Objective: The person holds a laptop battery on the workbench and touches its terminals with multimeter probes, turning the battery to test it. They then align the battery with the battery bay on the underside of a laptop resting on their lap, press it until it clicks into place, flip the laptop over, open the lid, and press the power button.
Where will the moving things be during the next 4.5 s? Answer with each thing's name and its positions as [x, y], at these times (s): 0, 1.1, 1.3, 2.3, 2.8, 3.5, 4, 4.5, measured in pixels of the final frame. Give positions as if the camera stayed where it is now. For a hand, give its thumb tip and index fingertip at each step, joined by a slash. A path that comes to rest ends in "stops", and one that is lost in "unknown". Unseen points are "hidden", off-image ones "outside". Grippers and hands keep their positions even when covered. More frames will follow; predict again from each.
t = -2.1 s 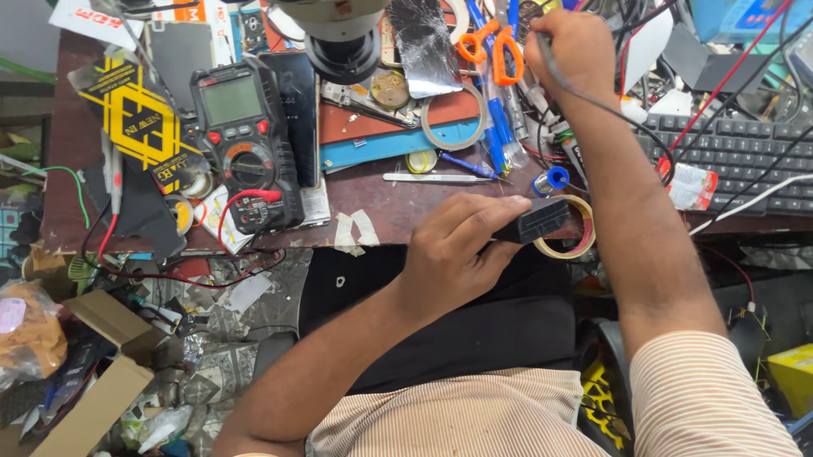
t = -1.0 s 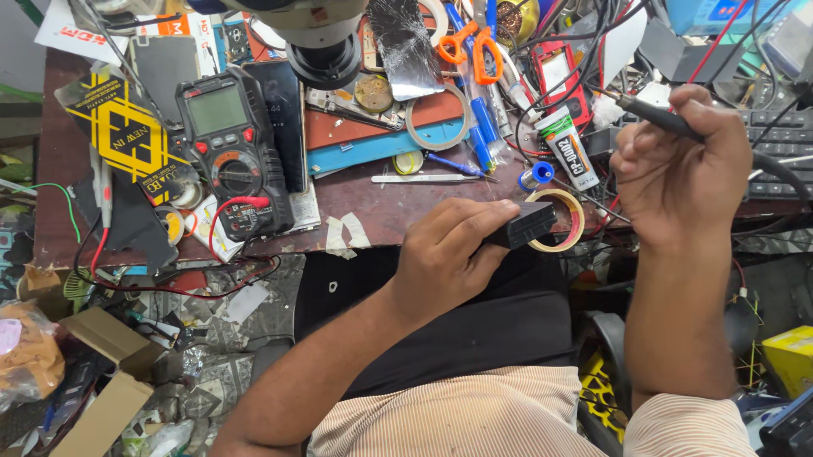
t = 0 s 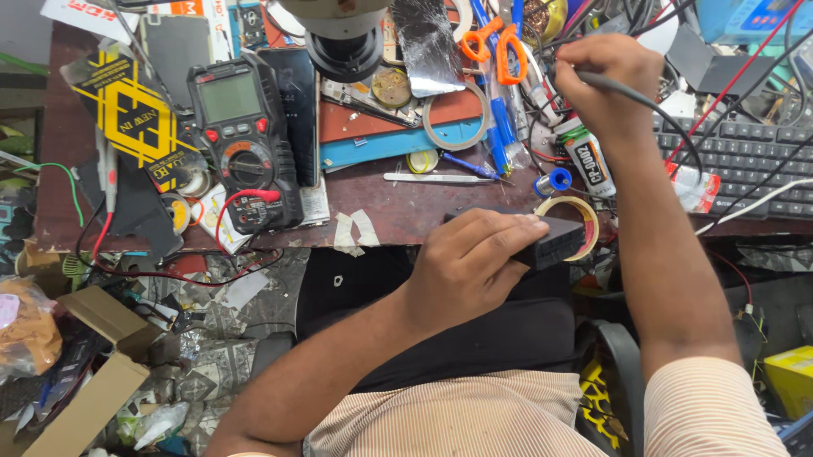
black laptop battery: [533, 239] [537, 231] [535, 230] [463, 168] [478, 208] [471, 200] [449, 251] [424, 280]
soldering iron with dark handle: [587, 76] [660, 18] [700, 63] [616, 61] hidden hidden hidden hidden
left hand: [524, 259]/[541, 226] [520, 244]/[531, 209] [519, 243]/[529, 208] [458, 178]/[452, 148] [473, 205]/[474, 179] [465, 193]/[467, 174] [431, 249]/[447, 227] [397, 272]/[433, 262]
right hand: [572, 64]/[566, 58] outside [803, 70]/[755, 78] [630, 46]/[634, 29] unknown

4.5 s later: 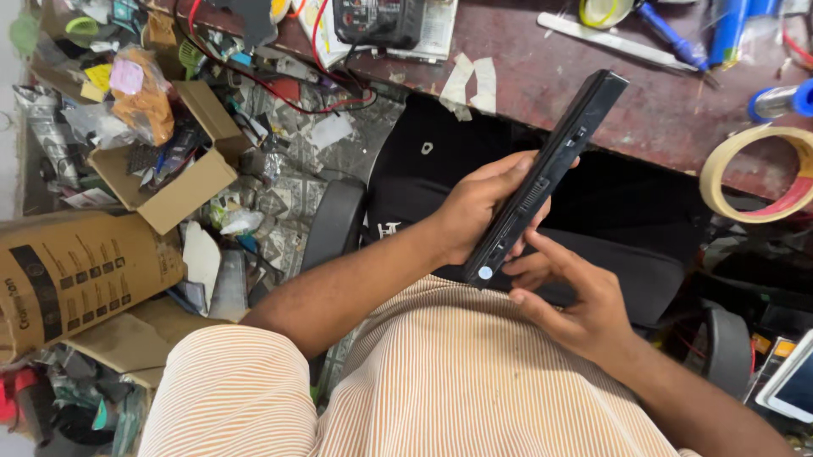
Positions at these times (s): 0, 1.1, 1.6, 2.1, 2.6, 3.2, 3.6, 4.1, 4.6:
black laptop battery: [546, 178] [574, 189] [554, 175] [536, 188] [547, 189] [512, 187] [450, 166] [464, 123] outside
left hand: [520, 158]/[565, 161] [550, 174]/[581, 185] [550, 192]/[548, 150] [480, 131]/[510, 127] [524, 190]/[527, 122] [494, 190]/[509, 115] [478, 205]/[503, 148] [488, 171]/[513, 139] outside
right hand: [514, 296]/[528, 228] [536, 299]/[543, 246] [539, 289]/[578, 214] [561, 271]/[559, 224] [571, 268]/[567, 230] [526, 266]/[529, 215] [489, 246]/[466, 191] outside outside

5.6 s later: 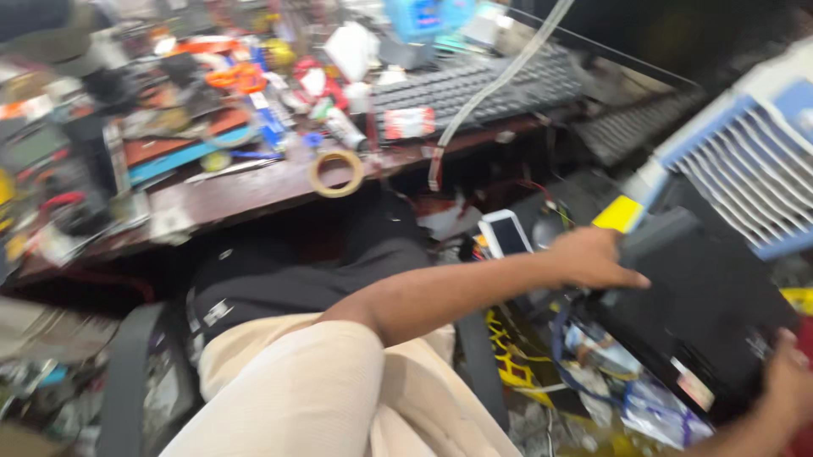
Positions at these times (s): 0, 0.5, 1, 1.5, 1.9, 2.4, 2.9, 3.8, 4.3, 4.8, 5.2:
black laptop battery: [642, 244] [498, 194] [207, 387] [235, 382] [207, 373] [360, 316] [385, 357] [409, 340] [392, 349] [388, 346] [385, 346]
black laptop: [699, 311] [590, 243] [362, 299] [368, 314] [354, 304] [350, 290] [343, 294] [345, 294] [330, 298] stops
left hand: [647, 285]/[615, 249] [514, 250]/[497, 214] [252, 369]/[255, 344] [266, 366]/[266, 369] [236, 366]/[231, 357] [348, 338]/[358, 291] [393, 379]/[397, 332] [258, 395]/[293, 310] [347, 386]/[335, 330] [342, 381]/[331, 339] [345, 376]/[330, 335]

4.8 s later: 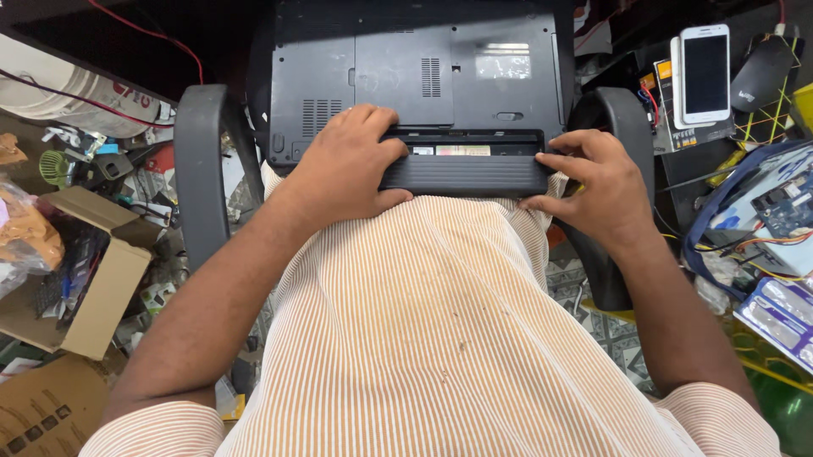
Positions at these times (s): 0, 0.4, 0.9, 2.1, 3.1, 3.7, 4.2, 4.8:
black laptop battery: [464, 174] [461, 173] [464, 171] [464, 166] [466, 157] [465, 154] [467, 152] [465, 144]
left hand: [406, 202]/[397, 153] [410, 197]/[397, 148] [412, 198]/[399, 148] [392, 194]/[383, 148] [400, 183]/[384, 138] [401, 183]/[385, 136] [402, 180]/[386, 133] [410, 178]/[397, 124]
right hand: [529, 204]/[540, 156] [523, 198]/[537, 175] [529, 194]/[538, 181] [527, 194]/[534, 144] [529, 185]/[532, 137] [527, 178]/[527, 133] [526, 180]/[526, 130] [530, 169]/[530, 118]

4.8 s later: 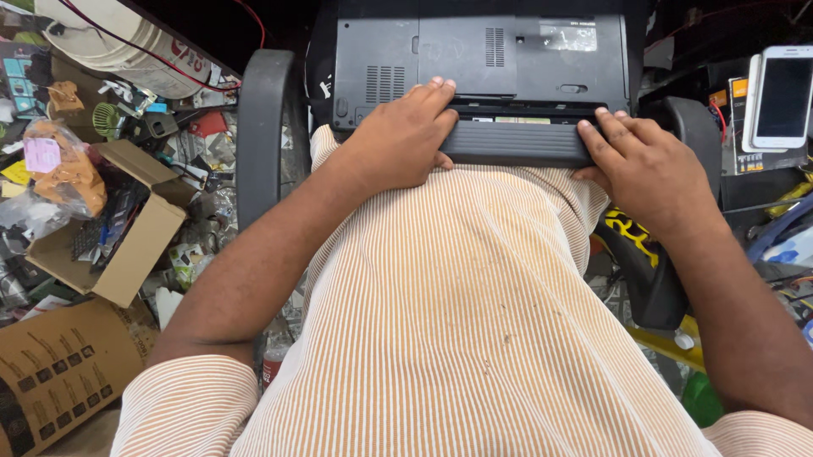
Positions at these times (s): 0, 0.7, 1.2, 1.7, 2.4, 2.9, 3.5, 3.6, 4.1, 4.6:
black laptop battery: [514, 142] [523, 149] [521, 152] [519, 148] [520, 143] [518, 138] [520, 135] [521, 136] [519, 155] [554, 130]
left hand: [453, 170]/[448, 114] [450, 179]/[436, 125] [449, 176]/[444, 130] [456, 173]/[444, 125] [458, 172]/[446, 121] [458, 163]/[462, 101] [473, 168]/[460, 110] [470, 169]/[454, 116] [458, 178]/[457, 119] [484, 129]/[479, 106]
right hand: [577, 175]/[585, 123] [581, 182]/[584, 130] [581, 182]/[585, 135] [584, 175]/[586, 130] [587, 166]/[587, 124] [586, 164]/[583, 119] [584, 161]/[580, 116] [584, 163]/[581, 117] [589, 180]/[581, 134] [627, 138]/[623, 111]

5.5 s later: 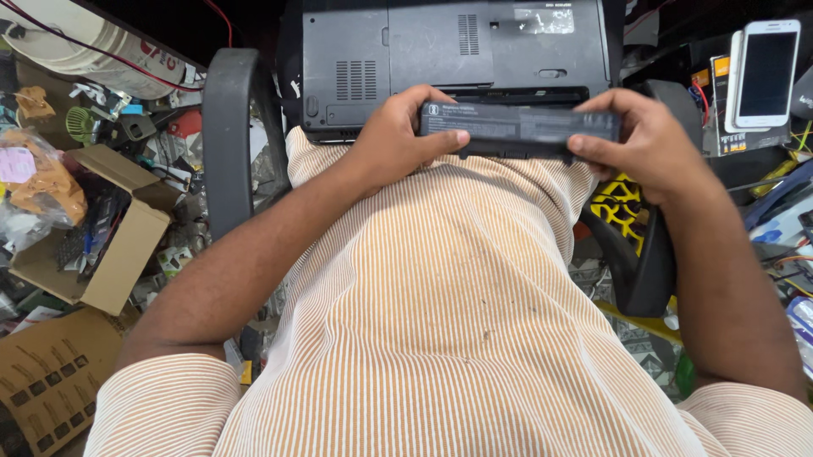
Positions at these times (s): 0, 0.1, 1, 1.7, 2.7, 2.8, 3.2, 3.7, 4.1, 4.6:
black laptop battery: [518, 131] [514, 141] [510, 146] [515, 155] [497, 130] [506, 130] stops
left hand: [465, 140]/[454, 113] [468, 146]/[461, 112] [461, 140]/[455, 109] [466, 149]/[467, 113] [429, 160]/[460, 93] [432, 162]/[461, 91] [436, 166]/[450, 101] [440, 167]/[444, 112] [446, 165]/[447, 110] [450, 160]/[442, 102]
right hand: [574, 142]/[576, 120] [561, 148]/[569, 134] [578, 168]/[557, 140] [571, 189]/[559, 153] [557, 147]/[562, 123] [562, 155]/[567, 120] [574, 158]/[593, 106] [572, 158]/[589, 97] [574, 159]/[590, 107] [567, 157]/[582, 98]

